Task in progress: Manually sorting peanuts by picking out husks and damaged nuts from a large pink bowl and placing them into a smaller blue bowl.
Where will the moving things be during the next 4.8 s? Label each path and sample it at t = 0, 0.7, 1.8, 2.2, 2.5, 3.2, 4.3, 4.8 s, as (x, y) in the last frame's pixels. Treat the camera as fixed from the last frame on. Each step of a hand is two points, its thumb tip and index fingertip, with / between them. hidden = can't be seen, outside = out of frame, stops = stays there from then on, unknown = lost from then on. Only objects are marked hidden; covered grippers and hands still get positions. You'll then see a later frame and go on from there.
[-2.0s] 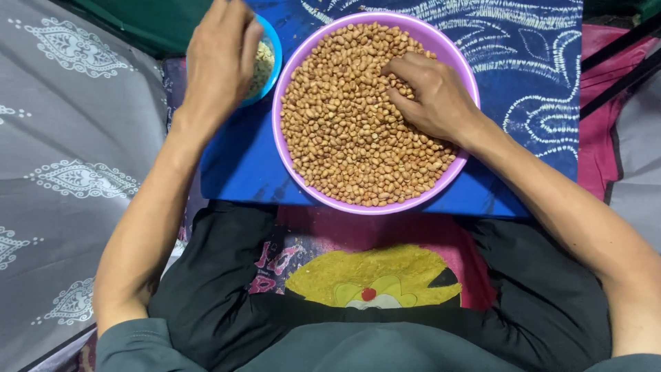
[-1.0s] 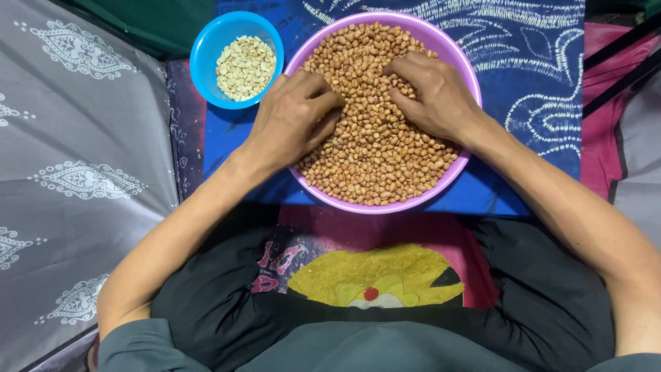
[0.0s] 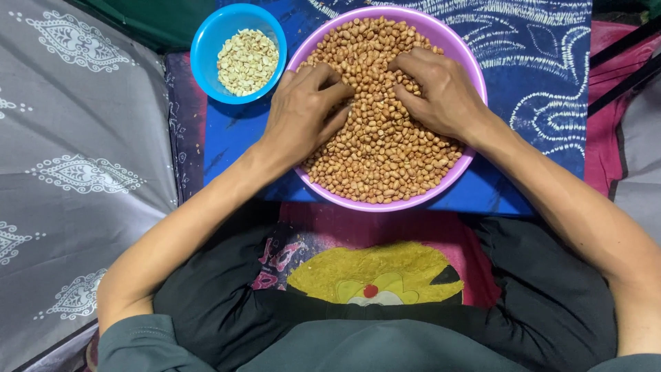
handful of brown peanuts: hidden hidden hidden hidden hidden hidden (418, 76) (403, 87)
left hand: (346, 107)/(349, 94) (345, 94)/(339, 89) (345, 103)/(342, 99) (261, 58)/(255, 54) (238, 60)/(236, 55) (379, 142)/(370, 66) (350, 98)/(353, 64) (369, 113)/(367, 65)
right hand: (401, 85)/(396, 71) (401, 86)/(394, 68) (401, 86)/(395, 68) (402, 85)/(395, 68) (401, 85)/(394, 68) (367, 123)/(394, 62) (400, 58)/(396, 72) (418, 36)/(391, 62)

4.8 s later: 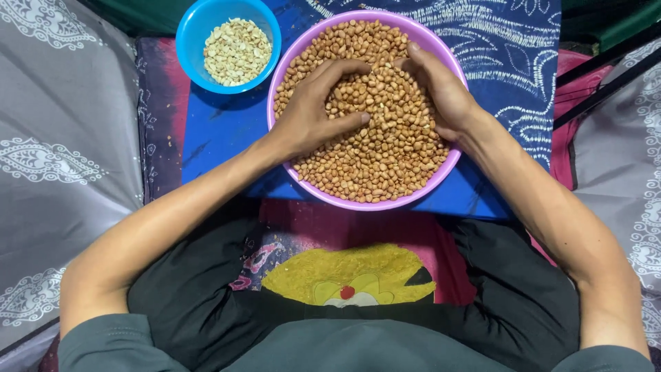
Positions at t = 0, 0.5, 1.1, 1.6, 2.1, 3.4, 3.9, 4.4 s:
handful of brown peanuts: (398, 95) (395, 85) (400, 84) (402, 83) (414, 79) (410, 80) (408, 79) (412, 102)
left hand: (366, 118)/(367, 71) (356, 104)/(360, 66) (356, 107)/(361, 69) (374, 114)/(377, 93) (395, 104)/(388, 102) (296, 66)/(295, 57) (391, 109)/(387, 80) (388, 109)/(378, 98)
right hand: (417, 49)/(386, 70) (401, 94)/(382, 67) (398, 113)/(379, 67) (397, 111)/(385, 64) (399, 103)/(394, 63) (396, 102)/(388, 80) (399, 96)/(387, 77) (410, 84)/(386, 76)

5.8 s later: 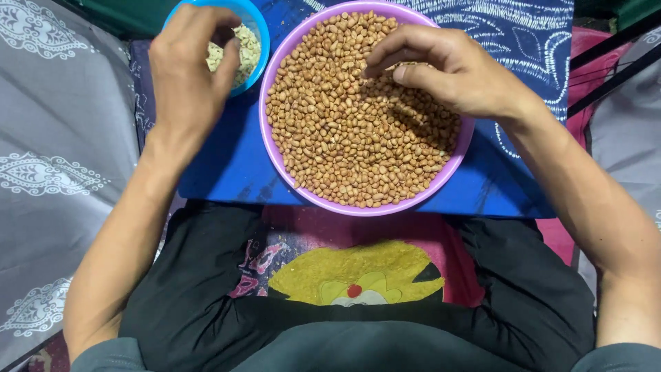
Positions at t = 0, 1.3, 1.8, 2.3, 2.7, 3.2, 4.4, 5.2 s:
pale split peanut: hidden hidden (369, 78) (378, 69) (299, 41) hidden hidden hidden
left hand: (235, 42)/(238, 24) (351, 171)/(350, 94) (354, 170)/(356, 96) (355, 168)/(357, 96) (364, 166)/(353, 112) (358, 168)/(350, 111) (348, 168)/(346, 102) (317, 122)/(318, 78)
right hand: (402, 74)/(375, 62) (367, 84)/(369, 79) (398, 37)/(384, 34) (384, 68)/(386, 65) (309, 45)/(301, 35) (325, 35)/(313, 28) (388, 56)/(381, 56) (393, 85)/(363, 78)

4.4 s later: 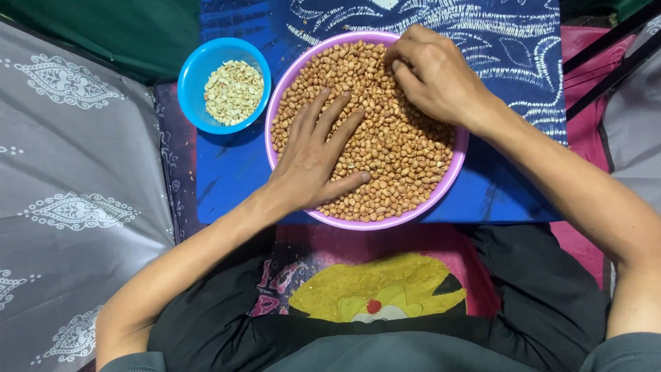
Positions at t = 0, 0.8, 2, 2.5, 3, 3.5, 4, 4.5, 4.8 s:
pale split peanut: hidden hidden hidden hidden hidden hidden (402, 96) (263, 65) (202, 84)
left hand: (369, 173)/(362, 110) (334, 131)/(332, 91) (334, 134)/(339, 122) (335, 136)/(338, 124) (340, 161)/(346, 152) (345, 148)/(342, 144) (225, 67)/(227, 60) (341, 156)/(336, 121) (342, 155)/(314, 147)
right hand: (400, 63)/(394, 64) (404, 90)/(375, 86) (375, 134)/(375, 130) (407, 100)/(409, 95) (402, 101)/(397, 95) (404, 97)/(401, 95) (409, 94)/(404, 90) (269, 66)/(262, 59) (213, 77)/(201, 75)

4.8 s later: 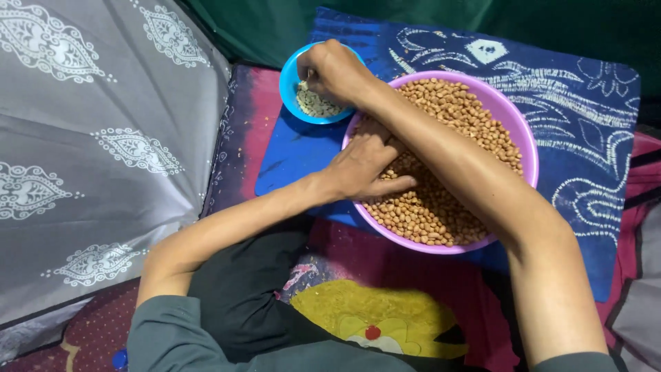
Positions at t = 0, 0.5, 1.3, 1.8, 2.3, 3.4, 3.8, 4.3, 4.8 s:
left hand: (410, 183)/(381, 169) (418, 180)/(424, 143) (428, 153)/(437, 139) (419, 149)/(435, 133) (424, 154)/(440, 139) (399, 135)/(417, 122) (397, 138)/(414, 128) (396, 136)/(414, 125) (386, 115)/(400, 98)
right hand: (315, 81)/(307, 76) (419, 180)/(429, 133) (455, 148)/(454, 138) (499, 132)/(458, 134) (518, 124)/(465, 135) (442, 122)/(447, 123) (437, 138)/(440, 129) (461, 146)/(455, 133) (395, 166)/(393, 147)

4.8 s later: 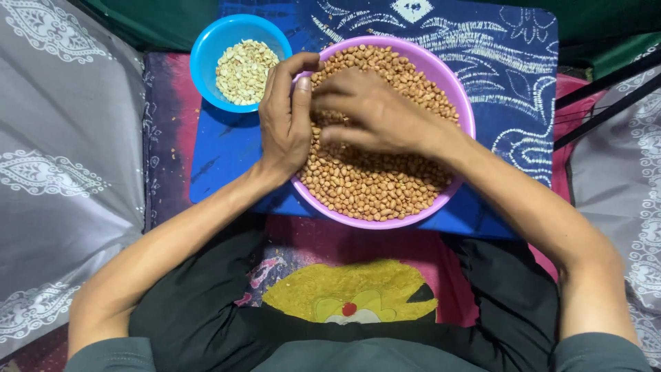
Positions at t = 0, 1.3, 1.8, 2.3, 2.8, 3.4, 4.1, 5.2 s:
left hand: (304, 81)/(317, 60) (315, 86)/(327, 69) (333, 109)/(339, 94) (322, 96)/(332, 83) (348, 88)/(350, 58) (390, 206)/(411, 123) (401, 194)/(418, 128) (403, 178)/(417, 128)
right hand: (329, 137)/(324, 116) (355, 131)/(357, 130) (298, 36)/(295, 36) (327, 60)/(324, 51) (383, 168)/(389, 81) (439, 181)/(426, 86) (464, 173)/(469, 166) (463, 180)/(473, 168)

